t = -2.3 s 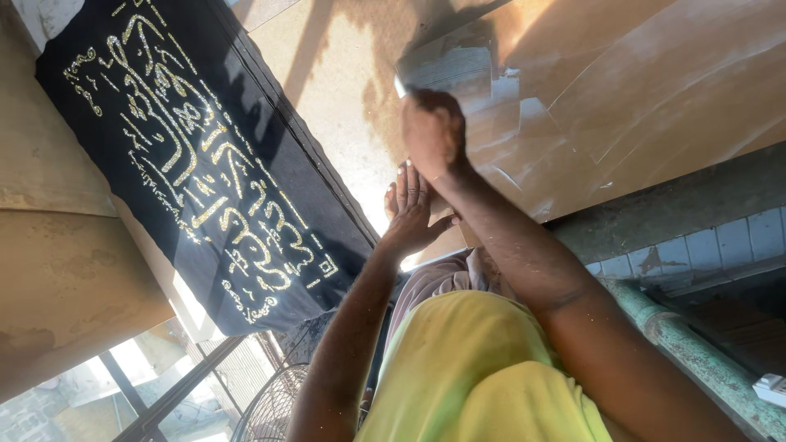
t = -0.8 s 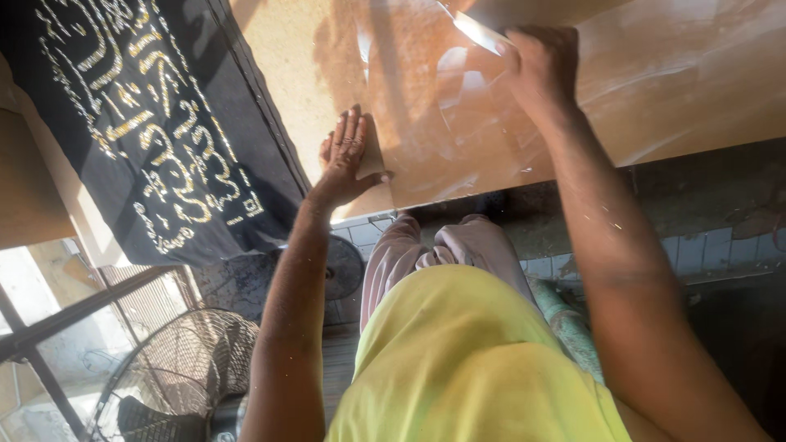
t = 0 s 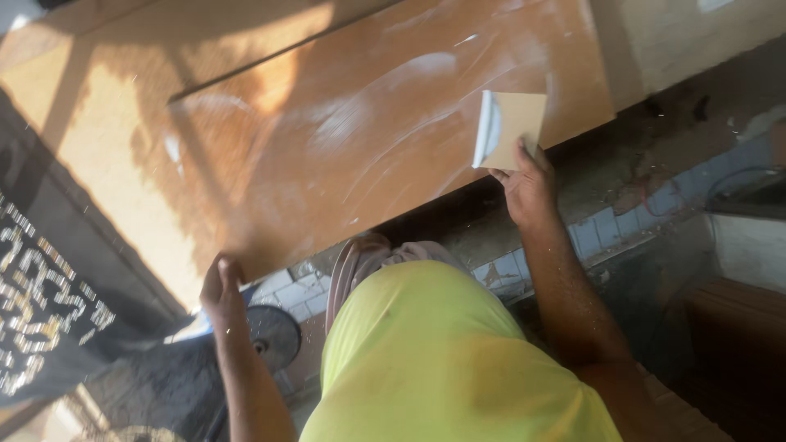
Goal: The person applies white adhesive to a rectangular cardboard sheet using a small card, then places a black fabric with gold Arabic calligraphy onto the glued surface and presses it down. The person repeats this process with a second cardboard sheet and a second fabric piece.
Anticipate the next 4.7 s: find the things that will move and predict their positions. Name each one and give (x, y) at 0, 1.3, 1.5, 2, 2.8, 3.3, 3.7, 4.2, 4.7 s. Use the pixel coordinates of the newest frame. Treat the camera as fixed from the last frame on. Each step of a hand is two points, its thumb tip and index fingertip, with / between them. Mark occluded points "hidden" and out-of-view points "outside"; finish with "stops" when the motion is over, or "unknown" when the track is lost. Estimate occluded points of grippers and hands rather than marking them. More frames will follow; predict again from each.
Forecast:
small cardboard glue spreader: (511, 130) outside (504, 4) (279, 149) (283, 125) outside (449, 21) outside (545, 47)
rectangular brown cardboard sheet: (399, 129) (372, 123) (378, 114) (386, 118) (385, 111) (372, 116) (385, 114) (386, 109) (374, 102)
left hand: (221, 258)/(235, 258) (239, 282)/(234, 274) (240, 283)/(235, 274) (261, 288)/(257, 279) (255, 278)/(252, 270) (245, 278)/(240, 268) (246, 279)/(242, 271) (243, 274)/(241, 270) (237, 270)/(235, 266)
right hand: (523, 144)/(514, 131) outside (503, 52)/(501, 45) (306, 158)/(305, 158) (302, 150)/(302, 150) (556, 4)/(555, 8) (463, 51)/(461, 51) (507, 11)/(503, 7) (564, 69)/(557, 67)

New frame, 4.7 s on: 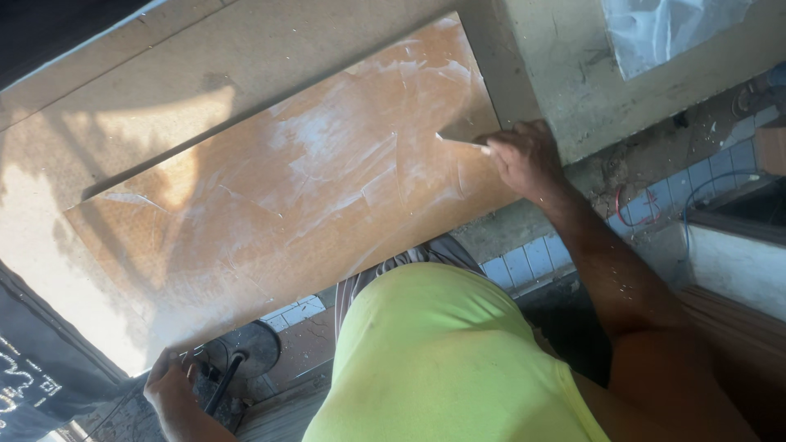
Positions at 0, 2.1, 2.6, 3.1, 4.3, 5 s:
small cardboard glue spreader: (464, 139) hidden hidden hidden hidden (638, 108)
rectangular brown cardboard sheet: (301, 184) (318, 181) stops
black fabric with gold calligraphy: (37, 362) (37, 362) (8, 345) outside (192, 303) (327, 261)
left hand: (173, 355)/(173, 349) (130, 405)/(114, 408) (91, 420)/(85, 420) outside (25, 292)/(12, 283) (111, 439)/(93, 440)

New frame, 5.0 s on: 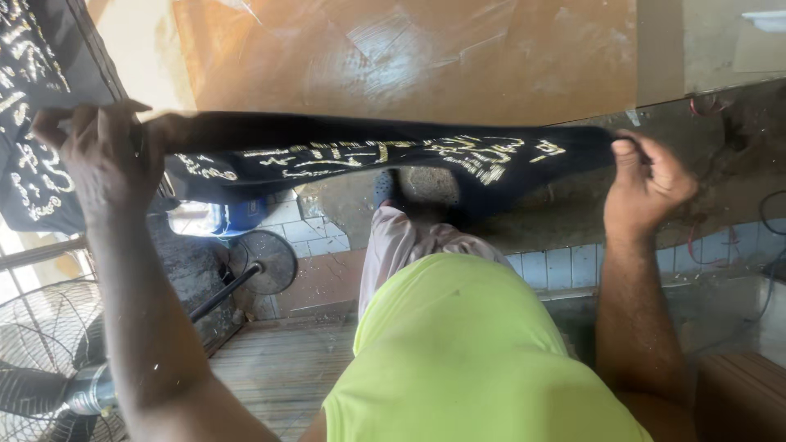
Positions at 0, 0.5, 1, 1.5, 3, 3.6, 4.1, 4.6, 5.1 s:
black fabric with gold calligraphy: (375, 150) (421, 191) (394, 120) (382, 38) (394, 45) (390, 45) (384, 48) (404, 35) (417, 36)
left hand: (152, 135)/(139, 130) (179, 208)/(176, 205) (107, 120)/(98, 115) outside outside outside (200, 104)/(188, 103) (238, 163)/(226, 168) (224, 176)/(221, 173)
right hand: (618, 141)/(624, 137) (732, 133)/(728, 134) (743, 28)/(747, 37) outside outside outside (627, 91)/(639, 87) (644, 103)/(651, 102) (653, 98)/(656, 97)

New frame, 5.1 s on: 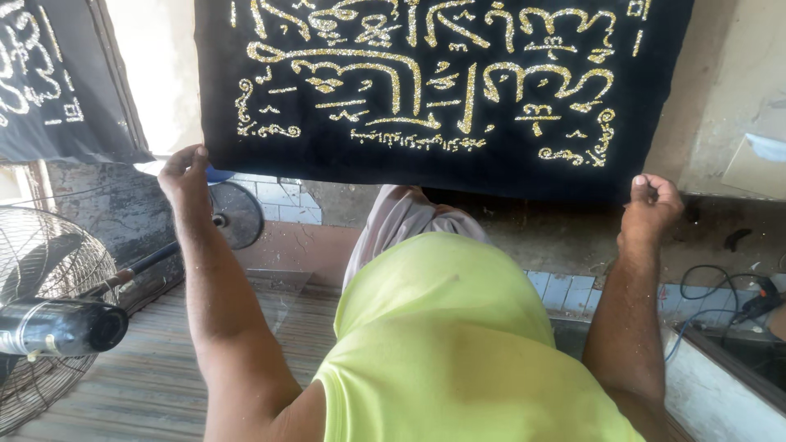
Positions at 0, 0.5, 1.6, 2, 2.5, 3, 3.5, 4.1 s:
left hand: (203, 151)/(200, 147) (207, 144)/(199, 142) (200, 144)/(197, 139) (229, 146)/(203, 138) (237, 72)/(204, 31) outside outside (293, 25)/outside
right hand: (637, 177)/(640, 177) (620, 183)/(636, 177) (601, 192)/(630, 183) (609, 184)/(634, 173) (603, 126)/(663, 103) (602, 2)/outside outside (589, 61)/(658, 25)

